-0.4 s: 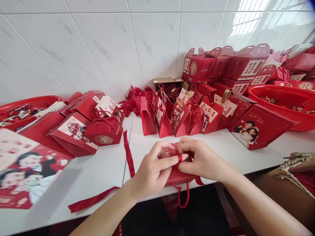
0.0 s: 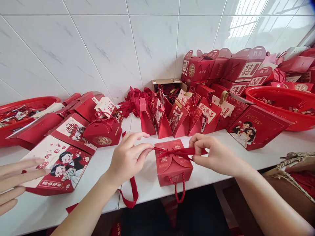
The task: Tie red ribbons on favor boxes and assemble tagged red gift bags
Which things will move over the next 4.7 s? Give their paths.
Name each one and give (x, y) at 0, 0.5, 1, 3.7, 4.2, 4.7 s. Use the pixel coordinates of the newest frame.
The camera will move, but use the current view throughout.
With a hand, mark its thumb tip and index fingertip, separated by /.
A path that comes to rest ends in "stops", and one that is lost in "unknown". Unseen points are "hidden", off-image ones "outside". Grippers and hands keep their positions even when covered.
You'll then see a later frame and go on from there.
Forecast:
red satin ribbon: (172, 152) (172, 153) (165, 151) hidden hidden hidden
left hand: (151, 148)/(156, 151) (143, 151)/(147, 146) (159, 156)/(158, 160) outside outside outside
right hand: (194, 158)/(200, 161) (200, 157)/(200, 147) (167, 153)/(164, 159) unknown

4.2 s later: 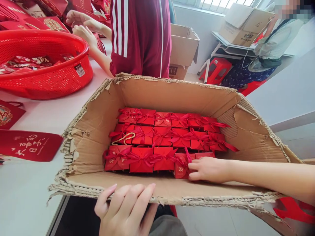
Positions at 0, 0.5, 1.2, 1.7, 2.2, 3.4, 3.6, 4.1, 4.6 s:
red favor box with printed lid: (204, 161) (199, 165) hidden hidden hidden hidden hidden hidden hidden
right hand: (197, 175)/(193, 179) (195, 169)/(188, 167) unknown

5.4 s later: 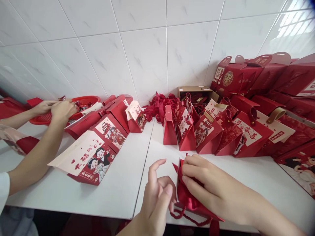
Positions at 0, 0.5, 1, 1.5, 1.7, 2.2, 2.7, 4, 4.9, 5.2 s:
red favor box with gold emblem: (193, 193) (194, 193) (194, 182) (197, 180) (197, 180) (192, 179) (192, 179) (225, 228) (220, 215) (215, 207)
long red satin ribbon: (190, 200) (187, 188) (205, 177) (196, 172) (195, 171) (193, 170) (193, 171) (229, 204) (246, 149) (224, 150)
left hand: (168, 177)/(166, 164) (172, 162)/(169, 173) (180, 170)/(176, 171) (173, 171)/(171, 172) (173, 170)/(171, 171) (168, 167)/(168, 158) (140, 165)/(141, 161) (210, 107)/(215, 127) (244, 142)/(233, 155) (222, 140)/(209, 168)
right hand: (184, 176)/(193, 192) (190, 177)/(191, 184) (215, 183)/(209, 174) (223, 179)/(221, 176) (220, 165)/(223, 176) (226, 170)/(211, 176) (246, 173)/(242, 169) outside/(273, 110) (279, 136)/(251, 136) (247, 158)/(225, 153)

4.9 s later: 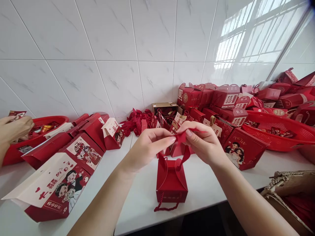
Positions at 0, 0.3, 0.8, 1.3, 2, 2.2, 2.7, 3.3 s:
long red satin ribbon: (178, 140) (171, 143) (171, 173) (173, 172) (172, 174) (173, 175) (178, 173) (169, 172)
left hand: (178, 137)/(176, 145) (168, 138)/(164, 156) (111, 188)/(118, 178) (158, 171)/(158, 173) (151, 178)/(151, 183) (158, 178)/(161, 187) (168, 177)/(180, 176) (148, 167)/(151, 172)
right hand: (186, 131)/(177, 133) (181, 146)/(171, 145) (228, 173)/(226, 178) (188, 166)/(189, 172) (198, 177)/(202, 176) (195, 167)/(201, 177) (176, 181)/(182, 181) (188, 177)/(191, 180)

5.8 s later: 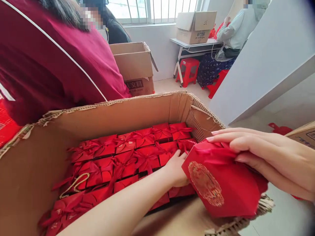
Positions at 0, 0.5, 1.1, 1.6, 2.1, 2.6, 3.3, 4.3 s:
red favor box with gold emblem: (222, 180) (203, 165) (201, 171) (205, 173) (205, 181) (206, 189) (203, 198) (198, 186)
long red satin ribbon: (217, 152) (201, 154) (199, 157) (204, 170) (199, 178) (199, 186) (199, 198) hidden
right hand: (237, 155)/(220, 154) (211, 154)/(211, 160) (212, 179)/(205, 165) (220, 184)/(193, 158) (220, 191)/(190, 164) (219, 196)/(190, 166) (216, 214)/(190, 175) (204, 199)/(202, 198)

